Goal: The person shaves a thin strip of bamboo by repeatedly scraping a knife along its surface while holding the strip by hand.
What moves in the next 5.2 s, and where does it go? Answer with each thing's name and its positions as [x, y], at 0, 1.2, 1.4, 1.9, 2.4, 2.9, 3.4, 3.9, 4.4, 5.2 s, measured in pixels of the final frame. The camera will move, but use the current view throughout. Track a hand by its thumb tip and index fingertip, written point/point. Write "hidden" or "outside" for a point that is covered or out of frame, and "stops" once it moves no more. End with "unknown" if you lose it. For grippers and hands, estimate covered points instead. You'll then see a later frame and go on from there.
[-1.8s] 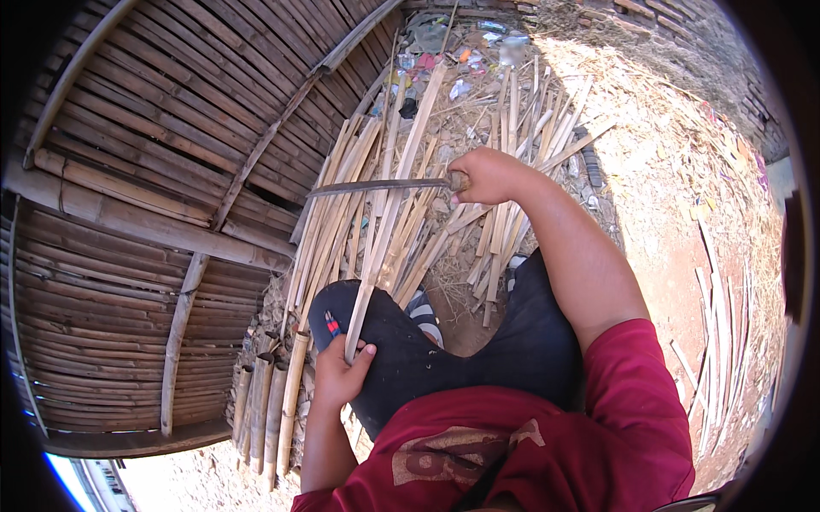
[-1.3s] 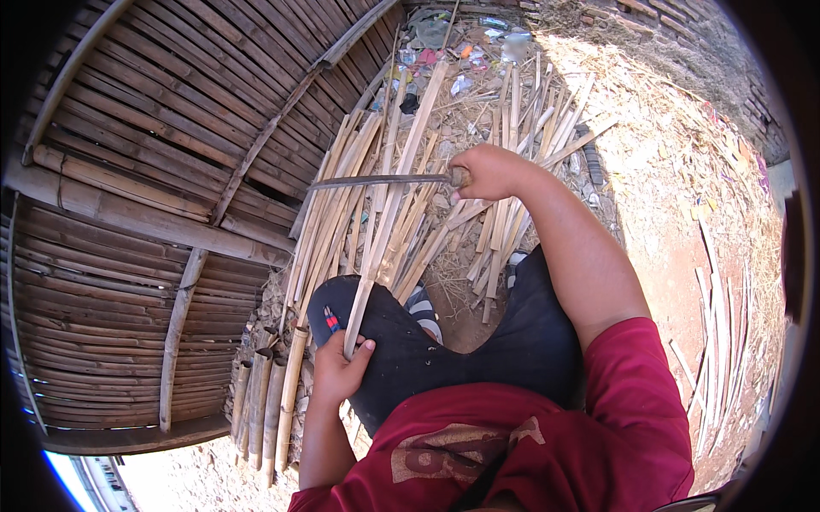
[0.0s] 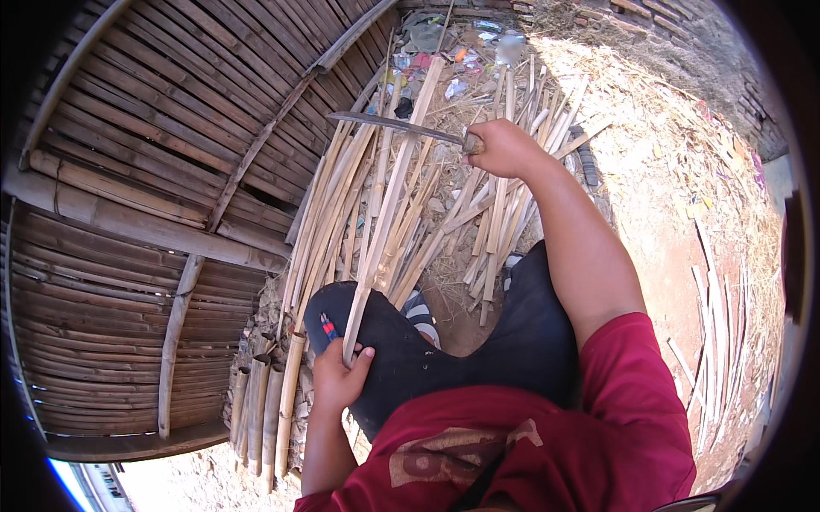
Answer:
long machete knife: [407, 127] [374, 218] [395, 140] [395, 141] [401, 136] [404, 132] [406, 132] [400, 149] [395, 161] [385, 174]
right hand: [464, 169]/[464, 150] [450, 198]/[447, 180] [462, 168]/[462, 150] [465, 171]/[466, 153] [464, 173]/[468, 155] [468, 169]/[468, 148] [469, 169]/[469, 145] [466, 177]/[466, 155] [462, 182]/[459, 160] [458, 185]/[455, 166]

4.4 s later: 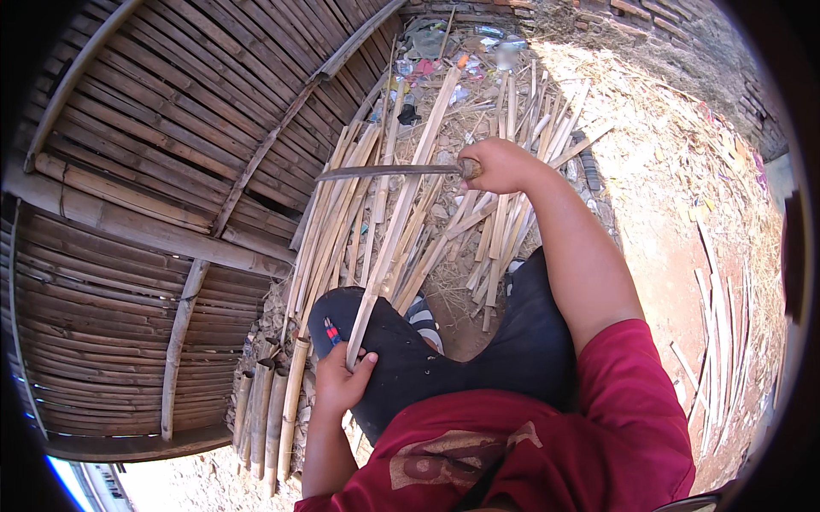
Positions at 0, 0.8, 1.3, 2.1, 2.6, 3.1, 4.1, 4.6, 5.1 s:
long machete knife: [398, 169] [388, 182] [394, 169] [402, 160] [409, 147] [410, 145] [393, 171] [397, 177] [400, 173]

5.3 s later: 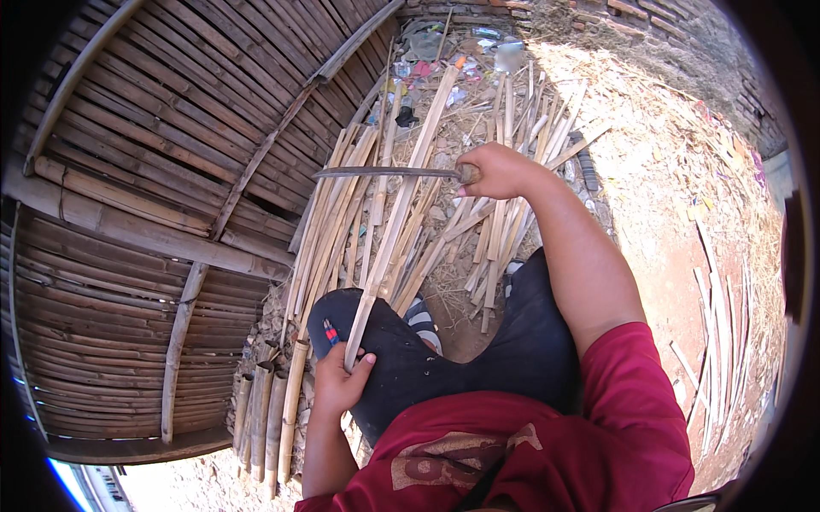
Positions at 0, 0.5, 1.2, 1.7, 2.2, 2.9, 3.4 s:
right hand: [464, 196]/[463, 172] [462, 199]/[459, 172] [460, 206]/[455, 178] [459, 207]/[456, 181] [458, 210]/[457, 180] [456, 211]/[455, 183] [462, 206]/[459, 179]

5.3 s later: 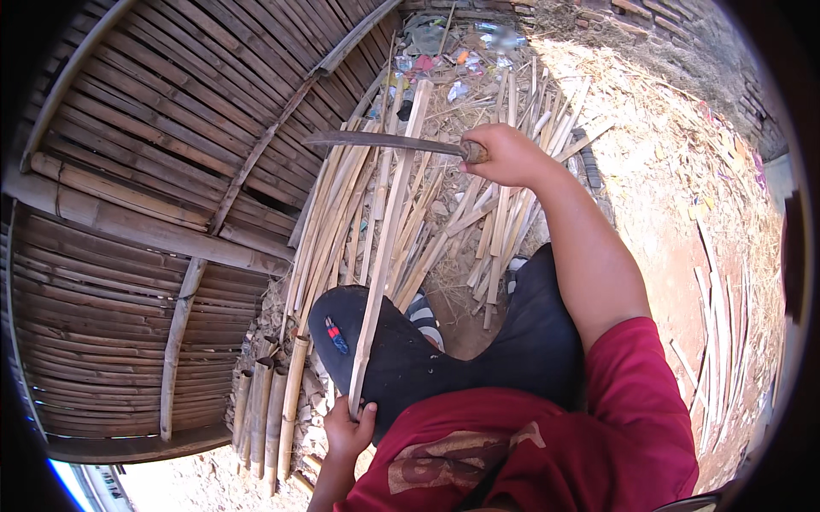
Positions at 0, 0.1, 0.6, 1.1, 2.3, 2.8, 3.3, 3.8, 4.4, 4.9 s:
long machete knife: [397, 142] [387, 160] [380, 180] [381, 159] [365, 231] [368, 233] [369, 221] [372, 197] [396, 135] [389, 136]
thin bamboo strip: [386, 243] [383, 241] [382, 240] [394, 228] [368, 224] [386, 228] [368, 210] [398, 222] [381, 224] [375, 225]
left hand: [372, 404]/[359, 403] [373, 402]/[359, 401] [374, 400]/[360, 401] [376, 402]/[365, 398] [362, 393]/[360, 387] [372, 394]/[360, 391] [349, 381]/[335, 384] [370, 387]/[356, 394] [373, 383]/[358, 394] [374, 381]/[356, 395]
right hand: [463, 176]/[466, 159] [459, 177]/[464, 159] [455, 189]/[454, 171] [460, 178]/[461, 155] [437, 204]/[440, 185] [448, 200]/[447, 185] [448, 200]/[446, 181] [450, 185]/[455, 166] [460, 169]/[466, 158] [457, 176]/[458, 163]

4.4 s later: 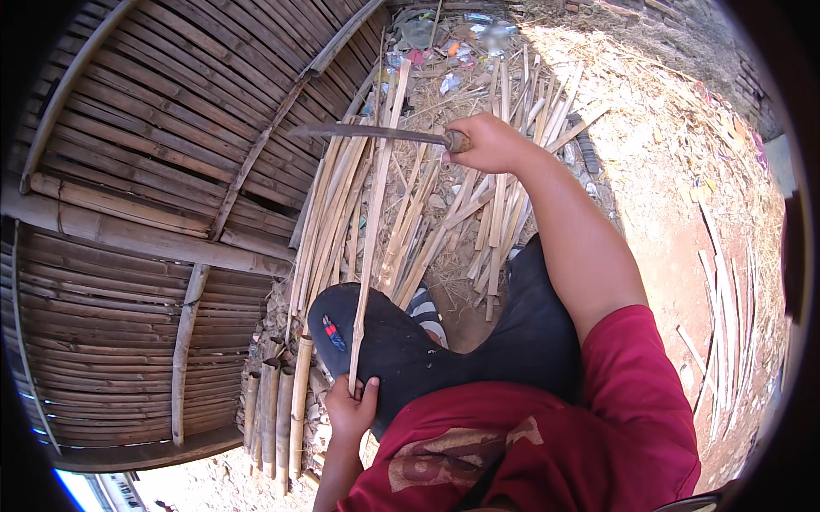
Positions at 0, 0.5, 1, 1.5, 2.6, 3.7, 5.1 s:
long machete knife: [381, 132] [375, 134] [371, 193] [370, 195] [367, 147] [366, 186] [371, 185]
thin bamboo strip: [374, 221] [368, 222] [372, 224] [352, 227] [374, 234] [376, 227] [393, 230]
left hand: [373, 379]/[359, 391] [374, 378]/[358, 392] [372, 376]/[357, 389] [366, 376]/[355, 388] [370, 396]/[356, 407] [375, 387]/[362, 398] [374, 388]/[362, 401]
right hand: [447, 162]/[453, 150] [445, 169]/[446, 155] [437, 207]/[440, 192] [442, 198]/[442, 187] [441, 170]/[446, 155] [439, 193]/[440, 174] [447, 190]/[448, 175]

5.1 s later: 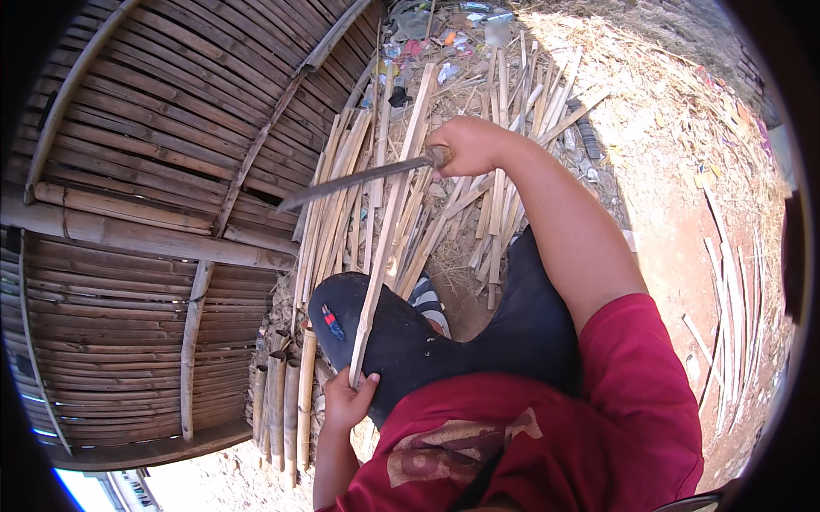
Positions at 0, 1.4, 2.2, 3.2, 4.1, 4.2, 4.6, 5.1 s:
long machete knife: [364, 177] [374, 122] [365, 199] [365, 218] [370, 174] [368, 198] [371, 158] [364, 184]
right hand: [440, 178]/[441, 163] [447, 154]/[451, 139] [440, 194]/[434, 171] [442, 205]/[434, 185] [449, 182]/[441, 155] [447, 194]/[437, 165] [451, 168]/[444, 142] [446, 175]/[439, 150]

